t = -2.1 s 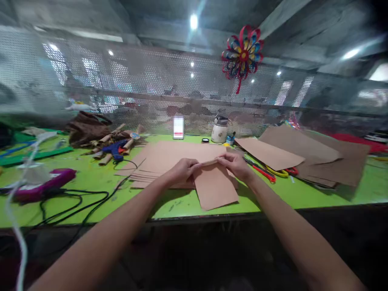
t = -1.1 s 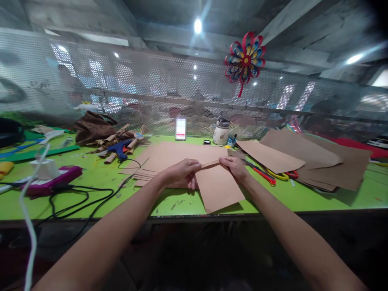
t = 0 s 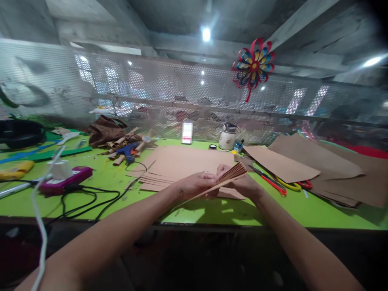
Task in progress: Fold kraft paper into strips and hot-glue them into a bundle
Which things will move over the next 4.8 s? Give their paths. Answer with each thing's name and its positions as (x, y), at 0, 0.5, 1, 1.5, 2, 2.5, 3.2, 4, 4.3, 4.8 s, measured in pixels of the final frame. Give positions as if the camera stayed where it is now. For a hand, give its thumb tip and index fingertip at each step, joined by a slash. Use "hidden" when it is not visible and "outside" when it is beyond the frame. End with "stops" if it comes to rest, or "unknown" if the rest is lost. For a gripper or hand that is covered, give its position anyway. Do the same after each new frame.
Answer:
small pleated kraft paper sheet: (217, 184) (217, 189) (213, 194) (212, 194) (208, 193) (209, 192) (208, 192) (211, 194) (211, 194) (215, 198)
left hand: (219, 181)/(223, 186) (209, 167)/(213, 172) (214, 173)/(210, 175) (214, 176)/(213, 179) (212, 177)/(212, 177) (210, 176)/(207, 176) (203, 174)/(202, 177) (204, 181)/(203, 183) (210, 167)/(204, 175) (217, 172)/(210, 183)
right hand: (223, 184)/(219, 179) (226, 170)/(221, 172) (215, 174)/(219, 179) (215, 176)/(214, 178) (216, 178)/(215, 179) (216, 178)/(217, 180) (218, 181)/(219, 181) (219, 184)/(220, 183) (223, 184)/(221, 184) (225, 181)/(223, 184)

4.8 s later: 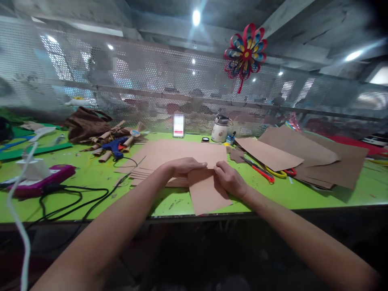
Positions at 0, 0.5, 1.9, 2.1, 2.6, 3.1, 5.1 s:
small pleated kraft paper sheet: (207, 190) (209, 191) (215, 186) (217, 185) (216, 185) (214, 187) (200, 192)
right hand: (217, 173)/(215, 176) (219, 171)/(215, 173) (215, 158)/(214, 160) (216, 157)/(214, 159) (217, 156)/(212, 160) (214, 161)/(216, 166) (208, 171)/(208, 176)

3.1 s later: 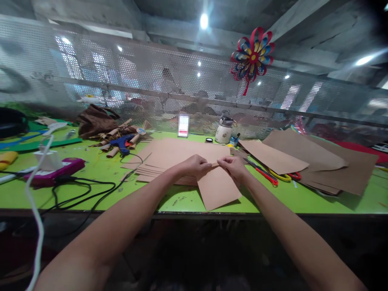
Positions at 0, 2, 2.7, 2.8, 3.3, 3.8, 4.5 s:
small pleated kraft paper sheet: (217, 187) (203, 190) (205, 184) (204, 184) (195, 170) (211, 184) (209, 182)
left hand: (215, 165)/(204, 173) (211, 169)/(206, 173) (209, 158)/(206, 161) (208, 158)/(208, 161) (217, 168)/(219, 174) (202, 150)/(205, 158) (207, 167)/(207, 169)
right hand: (217, 161)/(219, 166) (212, 170)/(211, 175) (224, 153)/(214, 158) (221, 159)/(213, 151) (217, 168)/(216, 168) (213, 165)/(212, 170) (209, 166)/(209, 168)

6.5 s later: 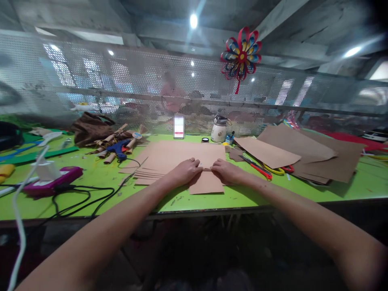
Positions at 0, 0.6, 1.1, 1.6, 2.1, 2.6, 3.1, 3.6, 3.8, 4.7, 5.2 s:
small pleated kraft paper sheet: (206, 181) (204, 184) (203, 189) (204, 188) (208, 188) (212, 186) (212, 186) (211, 186) (213, 184) stops
left hand: (201, 172)/(203, 171) (198, 159)/(201, 162) (204, 166)/(199, 175) (205, 166)/(198, 173) (207, 168)/(198, 173) (205, 166)/(210, 170) (208, 167)/(200, 174) (208, 166)/(198, 174) (207, 163)/(198, 173) (203, 166)/(198, 173) (203, 169)/(200, 175)
right hand: (216, 173)/(213, 174) (208, 172)/(206, 172) (208, 170)/(201, 168) (211, 169)/(206, 160) (210, 162)/(218, 170) (214, 159)/(217, 167) (213, 160)/(214, 167) (213, 162)/(214, 166) (215, 160)/(216, 165) stops

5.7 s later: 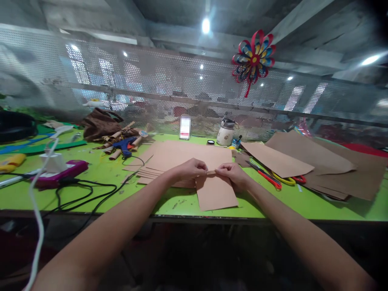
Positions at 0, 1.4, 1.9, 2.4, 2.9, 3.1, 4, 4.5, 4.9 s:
small pleated kraft paper sheet: (215, 191) (210, 188) (194, 169) (207, 167) (209, 186) (208, 187) (206, 186) (204, 184) (205, 183)
left hand: (211, 173)/(208, 177) (210, 171)/(204, 175) (208, 159)/(213, 166) (198, 153)/(201, 160) (205, 168)/(205, 167) (200, 170)/(202, 171) (205, 173)/(203, 172) (203, 172)/(203, 173) (202, 172)/(202, 173)
right hand: (217, 171)/(218, 174) (219, 167)/(219, 173) (210, 167)/(207, 162) (215, 153)/(213, 154) (205, 170)/(206, 172) (205, 171)/(206, 173) (204, 173)/(205, 173) (207, 173)/(207, 175) (210, 174)/(209, 174)

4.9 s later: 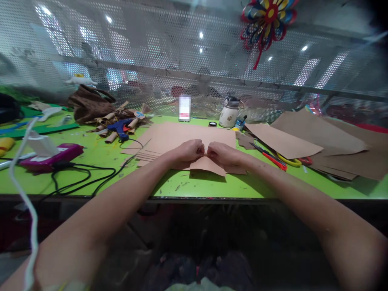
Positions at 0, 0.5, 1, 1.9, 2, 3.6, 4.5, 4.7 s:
small pleated kraft paper sheet: (207, 165) (208, 165) (209, 166) (209, 167) (208, 168) (212, 162) stops
left hand: (203, 155)/(203, 155) (201, 154)/(202, 155) (202, 153)/(201, 155) (201, 156)/(202, 159) (204, 151)/(202, 156) (208, 145)/(203, 152) (206, 149)/(208, 153) (204, 144)/(200, 150)
right hand: (212, 156)/(211, 156) (216, 155)/(217, 156) (214, 156)/(215, 156) (219, 161)/(216, 162) (220, 161)/(216, 162) (220, 143)/(222, 151) (224, 143)/(219, 147) (225, 140)/(221, 144)

